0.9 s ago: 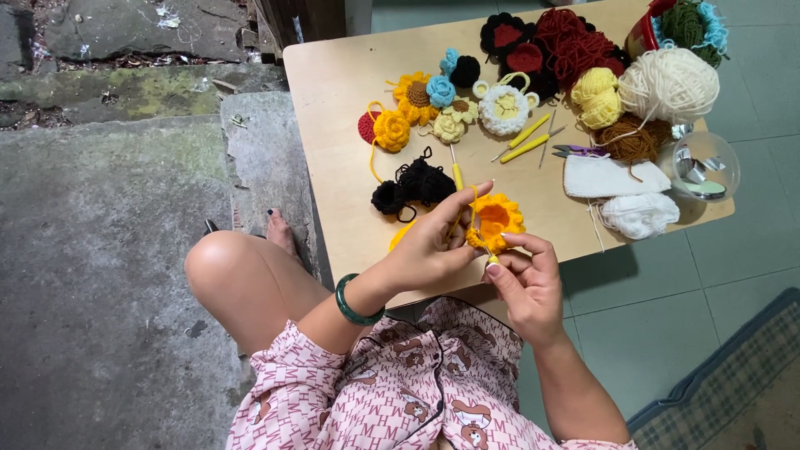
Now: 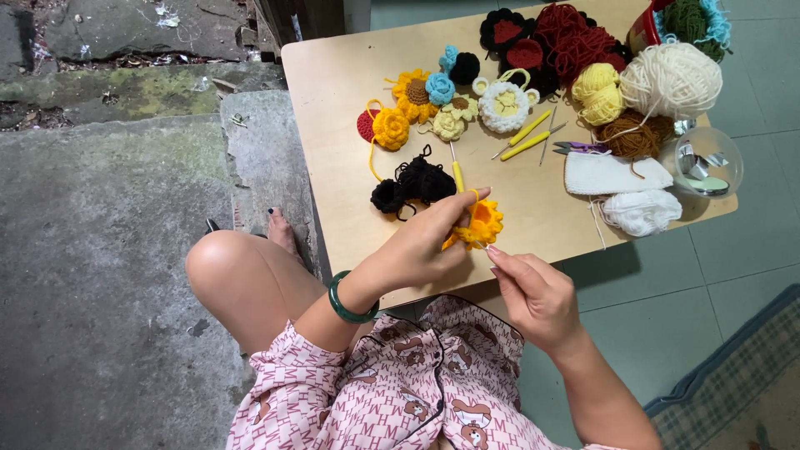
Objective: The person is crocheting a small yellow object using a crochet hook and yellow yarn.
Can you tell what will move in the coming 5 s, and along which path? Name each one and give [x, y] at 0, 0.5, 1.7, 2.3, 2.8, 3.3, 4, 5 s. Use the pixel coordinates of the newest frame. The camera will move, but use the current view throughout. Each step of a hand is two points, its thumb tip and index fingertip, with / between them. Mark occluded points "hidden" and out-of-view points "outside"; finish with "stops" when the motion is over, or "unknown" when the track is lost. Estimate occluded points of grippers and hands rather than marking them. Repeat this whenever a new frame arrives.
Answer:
yellow crocheted flower piece: [481, 224] [479, 248] [479, 257] [472, 229] [486, 235] [490, 201] [482, 245] [480, 232]
yellow-handled crochet hook: [494, 255] [501, 256] [504, 252] [513, 245] [509, 255] [501, 265] [528, 267] [517, 270]
left hand: [461, 243]/[484, 195] [464, 250]/[487, 211] [484, 263]/[494, 219] [469, 238]/[484, 197] [474, 250]/[501, 213] [493, 231]/[508, 199] [469, 243]/[490, 209] [481, 262]/[502, 245]
right hand: [493, 269]/[485, 255] [508, 267]/[495, 259] [503, 257]/[483, 234] [517, 248]/[503, 224] [513, 258]/[497, 238] [512, 241]/[517, 219] [518, 269]/[525, 255] [518, 271]/[502, 245]

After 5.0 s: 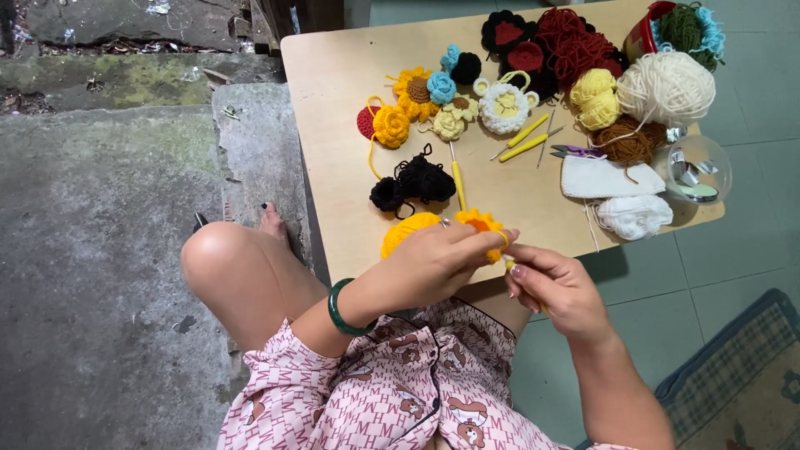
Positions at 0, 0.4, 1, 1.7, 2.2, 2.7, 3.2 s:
yellow crocheted flower piece: [481, 231] [488, 243] [484, 238] [472, 253] [469, 245] [463, 214] [459, 204]
yellow-handled crochet hook: [515, 270] [534, 272] [526, 267] [498, 268] [494, 251] hidden hidden
left hand: [481, 261]/[503, 245] [492, 265]/[501, 224] [496, 262]/[499, 220] [474, 268]/[494, 247] [483, 254]/[499, 226] [471, 232]/[499, 221] [470, 230]/[496, 223]
right hand: [516, 271]/[501, 245] [533, 264]/[519, 228] [526, 261]/[529, 225] [534, 288]/[501, 269] [526, 279]/[495, 251] [520, 275]/[490, 243] [509, 269]/[487, 242]

